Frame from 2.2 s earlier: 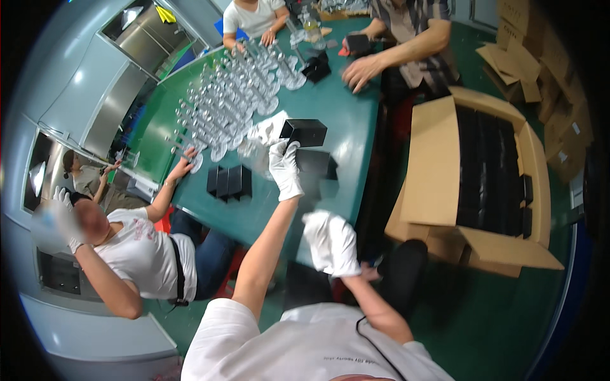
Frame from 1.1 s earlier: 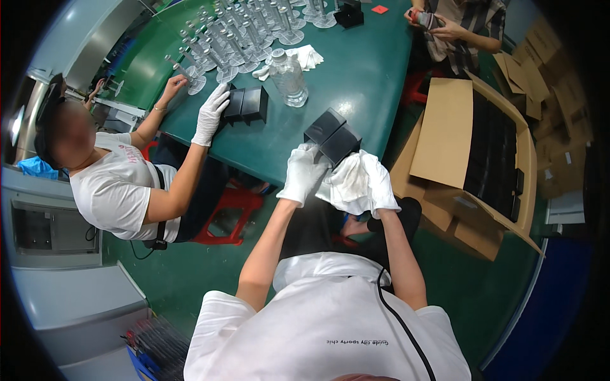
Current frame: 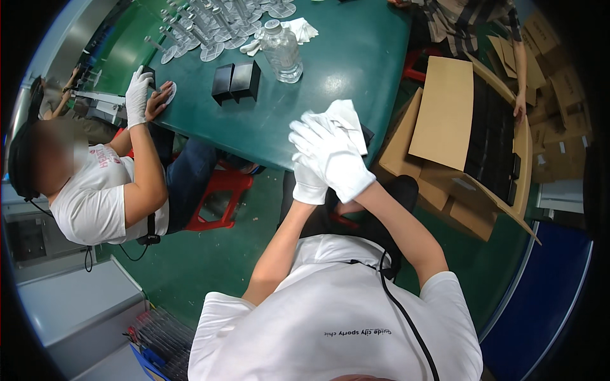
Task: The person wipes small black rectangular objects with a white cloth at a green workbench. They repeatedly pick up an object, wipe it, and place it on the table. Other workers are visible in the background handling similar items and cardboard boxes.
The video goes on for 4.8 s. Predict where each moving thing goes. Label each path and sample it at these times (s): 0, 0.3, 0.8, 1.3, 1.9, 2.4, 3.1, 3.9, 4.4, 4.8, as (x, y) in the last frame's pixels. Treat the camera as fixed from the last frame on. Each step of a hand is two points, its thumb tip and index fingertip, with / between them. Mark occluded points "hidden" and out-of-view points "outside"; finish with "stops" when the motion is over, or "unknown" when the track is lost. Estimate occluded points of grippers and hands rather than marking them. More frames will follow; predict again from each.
white wiping cloth: (343, 122) (347, 146) (395, 131) (379, 176) (364, 143) (386, 155) (314, 201) (287, 115) (350, 156) (371, 126)
black rectangular housing: (329, 117) (331, 122) (344, 137) (314, 153) (330, 170) (318, 139) (309, 123) (290, 122) (276, 122) (276, 122)
black rectangular housing: (365, 136) (355, 128) (360, 150) (336, 124) (342, 133) (340, 147) (333, 137) stops
left hand: (329, 153)/(324, 145) (335, 152)/(331, 139) (345, 161)/(343, 148) (317, 159)/(319, 147) (323, 164)/(326, 154) (310, 168)/(313, 166) (315, 172)/(313, 158) (268, 141)/(290, 131) (284, 152)/(297, 151) (342, 155)/(342, 154)
right hand: (310, 153)/(303, 133) (346, 190)/(341, 166) (372, 158)/(384, 137) (410, 171)/(389, 164) (368, 182)/(365, 156) (419, 141)/(394, 133) (334, 187)/(336, 175) (283, 156)/(278, 125) (390, 136)/(354, 117) (371, 105)/(366, 78)

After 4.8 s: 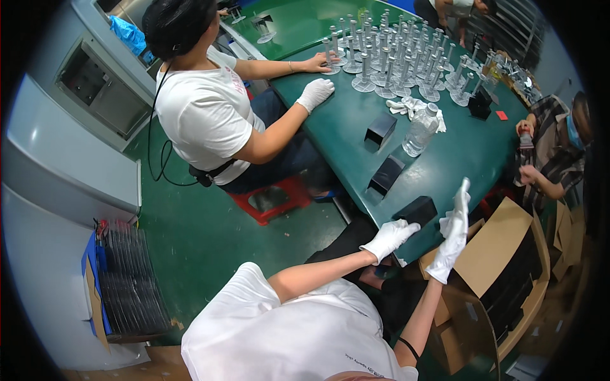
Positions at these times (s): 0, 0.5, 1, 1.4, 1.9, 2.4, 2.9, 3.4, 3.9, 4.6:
white wiping cloth: (450, 222) (413, 231) (440, 272) (438, 173) (395, 196) (403, 263) (409, 230) (413, 232) (413, 232) (440, 240)
black rectangular housing: (386, 175) (386, 175) (386, 175) (389, 175) (398, 173) (371, 122) (381, 125) hidden hidden hidden
black rectangular housing: (416, 212) (428, 227) (403, 196) (405, 194) (414, 189) (383, 139) stops
black rectangular housing: hidden (476, 138) (476, 138) (476, 138) (476, 138) (476, 138) (476, 138) (476, 138) (476, 138) (458, 200)
black rectangular housing: hidden hidden hidden hidden hidden (483, 111) (483, 111) (477, 115) (473, 131) hidden
black rectangular housing: hidden hidden hidden hidden hidden (487, 103) (487, 103) (483, 97) (488, 118) (455, 162)
left hand: (412, 232)/(412, 231) (404, 252)/(404, 245) (379, 218)/(376, 206) (387, 204)/(382, 200) (382, 203)/(382, 197) (362, 157)/(358, 140) (493, 137)/(497, 126) (489, 117)/(487, 109) (487, 135)/(488, 128) (438, 183)/(444, 173)
right hand: (460, 208)/(466, 187) (385, 247)/(384, 234) (468, 271)/(455, 263) (426, 188)/(437, 168) (377, 217)/(378, 201) (437, 253)/(418, 243) (422, 228)/(424, 218) (410, 233)/(427, 222) (418, 231)/(428, 220) (468, 232)/(465, 214)

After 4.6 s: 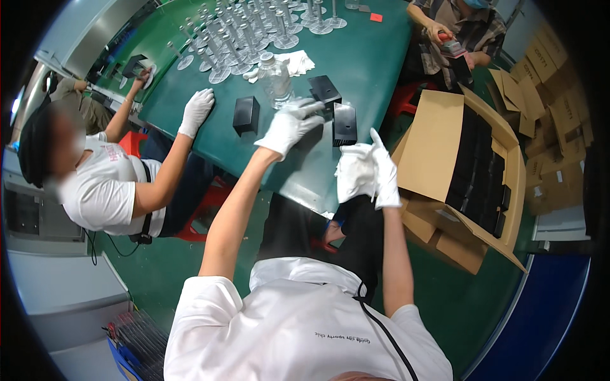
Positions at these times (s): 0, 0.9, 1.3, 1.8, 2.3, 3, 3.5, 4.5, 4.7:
white wiping cloth: (356, 171) (362, 174) (350, 164) (330, 171) (352, 214) (342, 188) (329, 123) (323, 127) (349, 118)
black rectangular housing: (344, 125) (340, 144) (342, 124) (317, 131) (321, 145) (305, 152) stops
black rectangular housing: hidden (296, 124) (289, 124) (293, 118) (302, 130) (287, 142) stops
clear plastic bottle: (275, 81) (275, 81) (275, 81) (275, 81) (275, 81) (275, 81) (283, 77) (290, 97) (263, 84)
left hand: (317, 120)/(320, 108) (303, 149)/(301, 143) (306, 140)/(295, 126) (315, 133)/(303, 132) (306, 148)/(309, 149) (274, 128)/(255, 111) (294, 82)/(282, 68) (288, 101)/(289, 81) (286, 87)/(270, 71)
right hand: (379, 148)/(370, 131) (381, 139)/(358, 144) (341, 154)/(337, 142) (324, 177)/(318, 164) (383, 192)/(363, 189) (367, 178)/(348, 166) (356, 106)/(340, 92) (359, 107)/(331, 98) (381, 104)/(358, 87)

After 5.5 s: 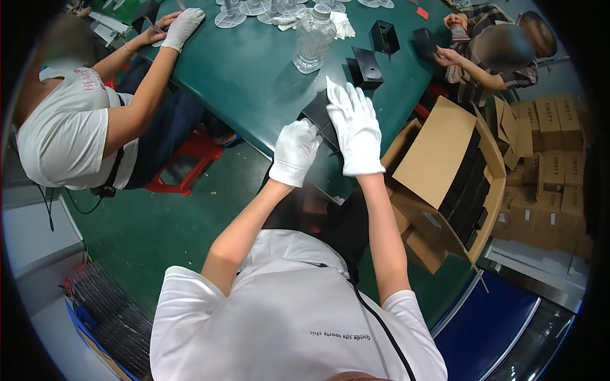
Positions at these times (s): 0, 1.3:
white wiping cloth: (338, 97) (319, 175)
black rectangular housing: (332, 135) (326, 124)
black rectangular housing: (317, 112) (303, 102)
left hand: (319, 138)/(315, 135) (300, 125)/(300, 118)
right hand: (330, 110)/(340, 88) (347, 178)/(341, 164)

